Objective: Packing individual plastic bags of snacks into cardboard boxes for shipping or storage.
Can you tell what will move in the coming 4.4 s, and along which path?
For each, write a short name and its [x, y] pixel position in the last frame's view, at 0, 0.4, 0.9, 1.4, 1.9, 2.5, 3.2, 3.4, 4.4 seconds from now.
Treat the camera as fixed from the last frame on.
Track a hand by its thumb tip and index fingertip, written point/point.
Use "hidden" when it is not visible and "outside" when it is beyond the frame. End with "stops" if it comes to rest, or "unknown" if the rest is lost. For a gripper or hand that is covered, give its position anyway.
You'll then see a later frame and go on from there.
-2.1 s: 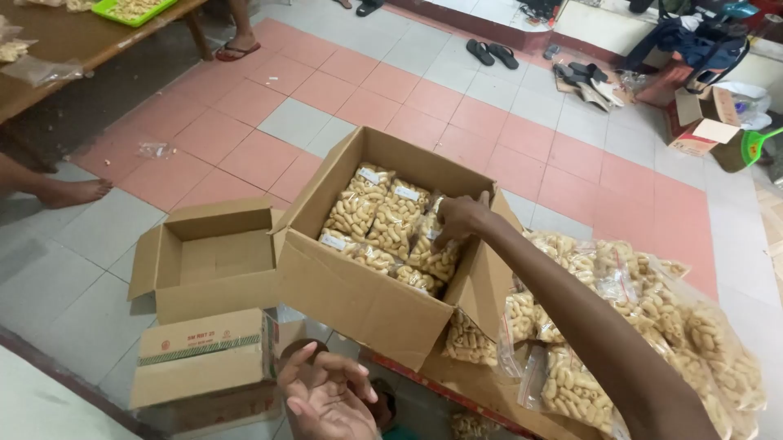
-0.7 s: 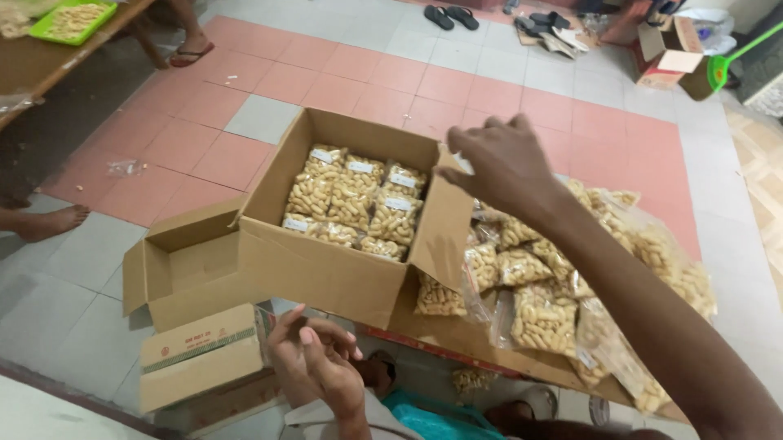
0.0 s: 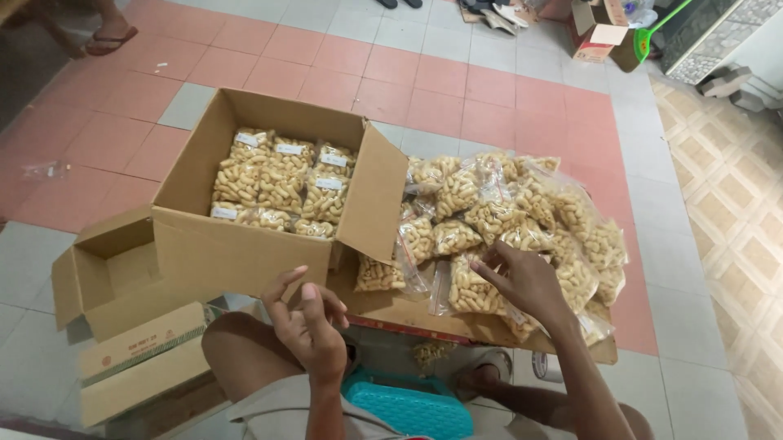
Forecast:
clear labeled bag of puffed snacks: [458, 192] [458, 192] [458, 192] [458, 192] [461, 191] [466, 208] [457, 350] [461, 361] [448, 384]
left hand: [308, 288]/[306, 272] [315, 287]/[311, 273] [300, 289]/[296, 276] [310, 290]/[308, 277] [330, 301]/[332, 288] [347, 301]/[354, 291] [448, 323]/[462, 319] [458, 338]/[461, 335] [454, 335]/[444, 348]
right hand: [474, 267]/[486, 265] [491, 240]/[506, 245] [499, 178]/[516, 172] [489, 179]/[501, 165] [511, 176]/[502, 191] [483, 189]/[487, 181] [484, 340]/[485, 333] [482, 356]/[488, 339] [460, 354]/[461, 372]

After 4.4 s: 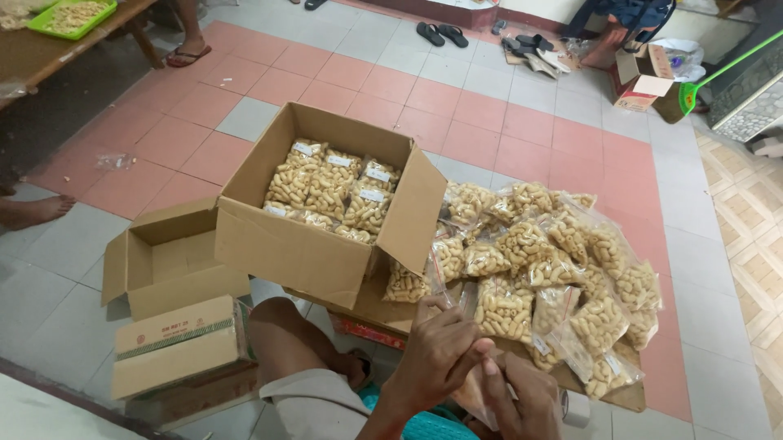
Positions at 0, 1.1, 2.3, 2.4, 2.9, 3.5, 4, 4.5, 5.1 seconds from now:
clear labeled bag of puffed snacks: [475, 391] [464, 411] [444, 380] [432, 374] [337, 349] [197, 366] [363, 362] [481, 387] [488, 401]
left hand: [488, 340]/[475, 355] [487, 372]/[455, 381] [446, 333]/[437, 346] [429, 324]/[428, 335] [301, 316]/[315, 321] [106, 363]/[139, 360] [336, 327]/[334, 341] [483, 343]/[490, 342] [494, 359]/[474, 366]
right hand: [489, 364]/[487, 383] [473, 392]/[487, 418] [457, 350]/[451, 345] [444, 344]/[445, 346] [334, 318]/[341, 319] [171, 358]/[179, 343] [370, 334]/[373, 330] [499, 359]/[495, 350] [510, 383]/[501, 378]

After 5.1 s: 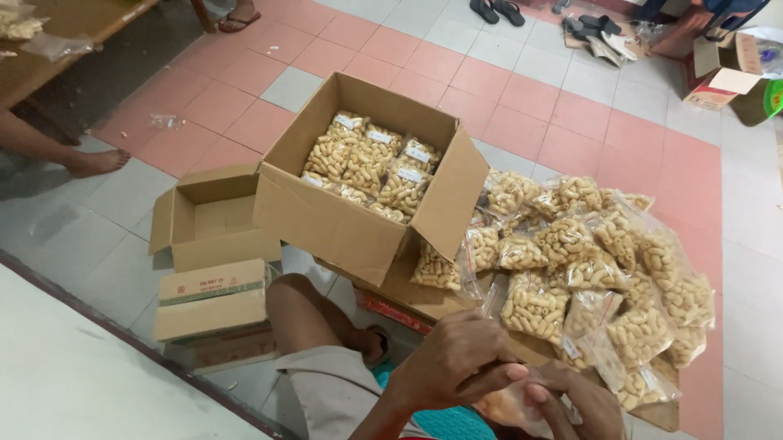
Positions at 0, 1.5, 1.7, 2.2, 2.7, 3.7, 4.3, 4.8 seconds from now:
left hand: [522, 365]/[499, 368] [526, 368]/[528, 366] [525, 363]/[529, 362] [529, 356]/[504, 367] [510, 348]/[490, 362] [530, 357]/[512, 368] [508, 346]/[497, 363] [520, 352]/[504, 363]
right hand: [533, 389]/[524, 382] [533, 384]/[543, 372] [530, 377]/[522, 369] [522, 381]/[528, 369] [516, 366]/[510, 386] [533, 374]/[527, 374] [515, 384]/[505, 366] [515, 372]/[511, 375]

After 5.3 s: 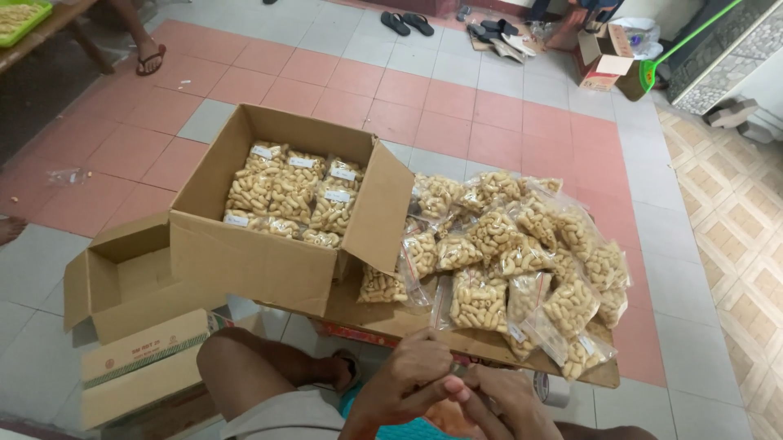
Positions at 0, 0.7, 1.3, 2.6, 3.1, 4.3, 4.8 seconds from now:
clear labeled bag of puffed snacks: [453, 414] [454, 408] [461, 424] [446, 400] [462, 398] hidden hidden
left hand: [456, 372]/[428, 388] [465, 378]/[435, 384] [477, 376]/[452, 394] [403, 338]/[426, 370] [466, 355]/[464, 361] [478, 412]/[443, 422] [469, 423]/[433, 433]
right hand: [451, 382]/[461, 410] [451, 410]/[457, 371] [478, 420]/[486, 378] [472, 398]/[494, 430] [474, 394]/[498, 417] [465, 422]/[497, 437] outside

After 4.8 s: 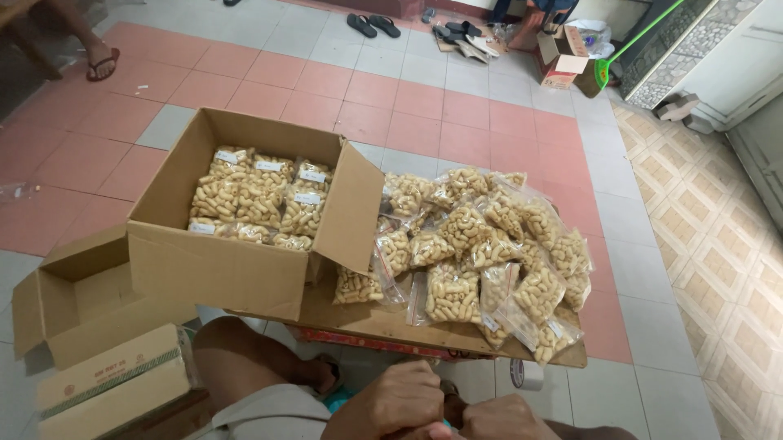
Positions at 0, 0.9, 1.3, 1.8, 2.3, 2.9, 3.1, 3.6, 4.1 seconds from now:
clear labeled bag of puffed snacks: hidden [441, 402] [442, 394] [427, 416] [432, 410] [439, 438] [441, 437] [417, 433] [419, 388]
left hand: [447, 411]/[413, 425] [443, 369]/[421, 385] [444, 376]/[413, 366] [434, 389]/[406, 398] [438, 392]/[402, 404] [443, 412]/[421, 414] [436, 415]/[412, 418] [405, 412]/[374, 412] [427, 369]/[398, 381]
right hand: [453, 432]/outside [452, 394]/[469, 409] [469, 389]/[479, 409] [454, 414]/[460, 424] [439, 413]/[448, 398] [463, 423]/[480, 431] [474, 427]/[500, 429] [463, 434]/[498, 439] [434, 384]/[431, 360]

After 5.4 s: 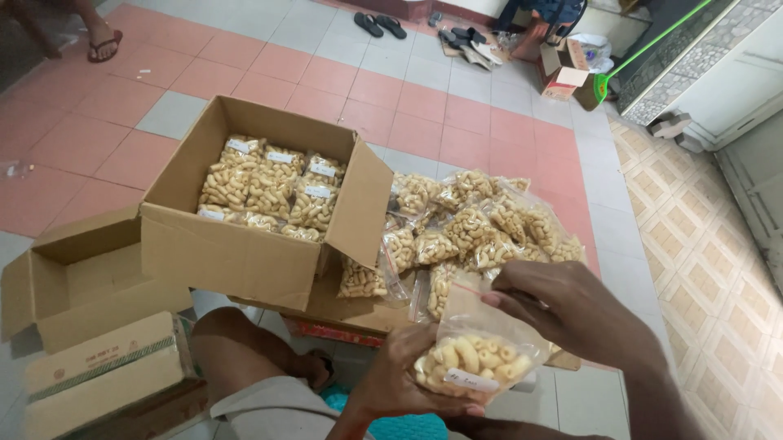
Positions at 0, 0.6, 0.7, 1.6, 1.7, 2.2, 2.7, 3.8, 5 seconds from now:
clear labeled bag of puffed snacks: [477, 354] [450, 347] [446, 340] [435, 311] [432, 310] [444, 317] [433, 324] [456, 337] [440, 346]
left hand: [473, 409]/[464, 331] [460, 388]/[428, 345] [460, 379]/[435, 328] [450, 335]/[408, 292] [447, 328]/[405, 299] [412, 316]/[402, 255] [404, 307]/[422, 304] [444, 331]/[443, 320] [468, 371]/[430, 328]
right hand: [488, 303]/[509, 305] [442, 311]/[455, 323] [442, 307]/[448, 319] [519, 291]/[448, 272] [507, 314]/[454, 281] [483, 309]/[453, 319] [468, 312]/[446, 339] [479, 334]/[457, 323] [462, 359]/[451, 360]

